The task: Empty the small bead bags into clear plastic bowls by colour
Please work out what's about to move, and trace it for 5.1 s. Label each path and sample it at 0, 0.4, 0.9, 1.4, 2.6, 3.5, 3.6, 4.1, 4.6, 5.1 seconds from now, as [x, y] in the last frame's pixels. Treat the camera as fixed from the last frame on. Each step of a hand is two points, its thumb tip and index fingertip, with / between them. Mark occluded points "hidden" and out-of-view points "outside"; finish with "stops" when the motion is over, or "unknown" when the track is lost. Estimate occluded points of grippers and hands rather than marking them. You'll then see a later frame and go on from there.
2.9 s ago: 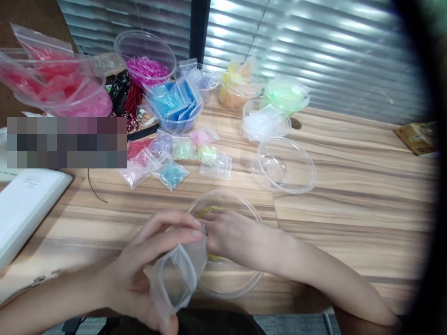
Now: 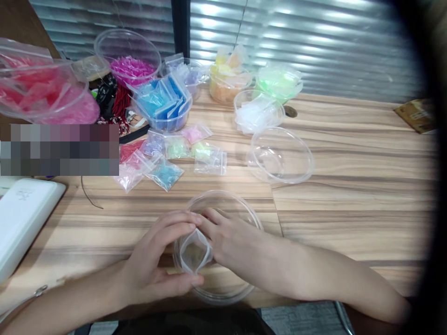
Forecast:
small clear zip bag: [195, 251] [194, 246] [201, 247] stops
left hand: [199, 279]/[196, 226] [195, 274]/[193, 223] [200, 270]/[201, 223] [204, 270]/[212, 221] [204, 272]/[211, 222] [205, 276]/[211, 227] [204, 276]/[211, 228] stops

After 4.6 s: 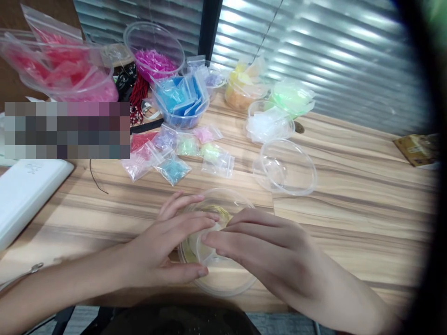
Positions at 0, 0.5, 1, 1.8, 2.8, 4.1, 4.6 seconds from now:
right hand: [232, 261]/[201, 252] [229, 263]/[197, 253] [229, 271]/[206, 267] [231, 267]/[213, 269] [227, 264]/[209, 264] [225, 263]/[201, 264] [226, 259]/[202, 257]

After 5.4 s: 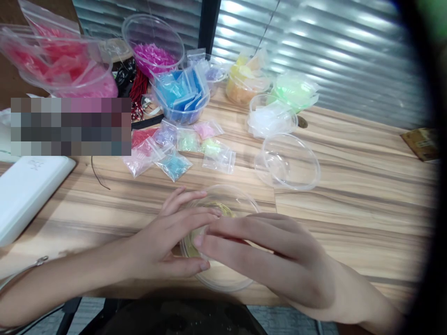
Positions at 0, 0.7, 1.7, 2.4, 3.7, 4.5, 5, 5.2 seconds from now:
small clear zip bag: [200, 240] [201, 240] [200, 240] [198, 227] [200, 238] [200, 240] stops
left hand: [202, 263]/[218, 222] [204, 266]/[217, 222] [203, 262]/[217, 219] [198, 259]/[203, 204] [201, 267]/[209, 221] [203, 267]/[212, 222] stops
right hand: [228, 261]/[199, 242] [229, 266]/[203, 253] [225, 258]/[201, 253] [210, 252]/[191, 239] [236, 228]/[217, 235] [228, 252]/[210, 253] [226, 253]/[208, 253] [228, 252]/[208, 249]

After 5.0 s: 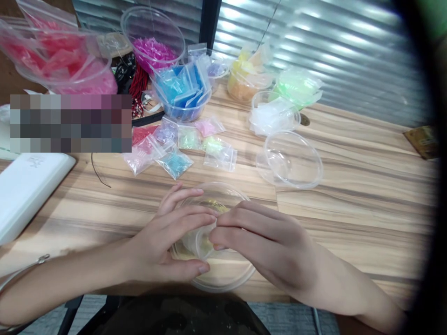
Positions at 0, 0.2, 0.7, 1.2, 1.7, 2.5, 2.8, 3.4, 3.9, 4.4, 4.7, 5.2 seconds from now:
right hand: [230, 251]/[211, 252] [231, 250]/[211, 247] [230, 254]/[212, 251] [224, 269]/[193, 246] [223, 269]/[195, 245] [226, 263]/[207, 260] [222, 264]/[198, 249] [226, 262]/[194, 246] [227, 261]/[198, 249] [224, 269]/[198, 249] [226, 284]/[197, 254] [223, 264]/[206, 258]

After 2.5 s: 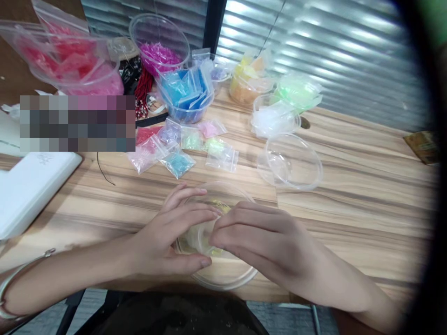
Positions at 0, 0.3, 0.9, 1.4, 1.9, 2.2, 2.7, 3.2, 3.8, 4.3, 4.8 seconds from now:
small clear zip bag: [204, 237] [202, 237] [203, 237] [205, 237] [204, 237] [203, 238] [201, 237] [199, 229] [203, 224] [201, 225] [202, 232]
left hand: [209, 262]/[218, 218] [208, 263]/[218, 217] [207, 263]/[219, 215] [208, 262]/[217, 218] [208, 262]/[217, 218] [208, 261]/[217, 217] [209, 262]/[219, 216] [199, 264]/[208, 208] [201, 252]/[208, 203] [201, 252]/[208, 204] [205, 262]/[212, 212]
right hand: [227, 258]/[209, 255] [223, 258]/[200, 243] [228, 257]/[198, 239] [228, 255]/[200, 244] [225, 262]/[200, 244] [227, 277]/[199, 248] [224, 259]/[207, 253] [227, 228]/[210, 222] [211, 254]/[195, 255] [218, 237]/[205, 242] [249, 219]/[227, 221]

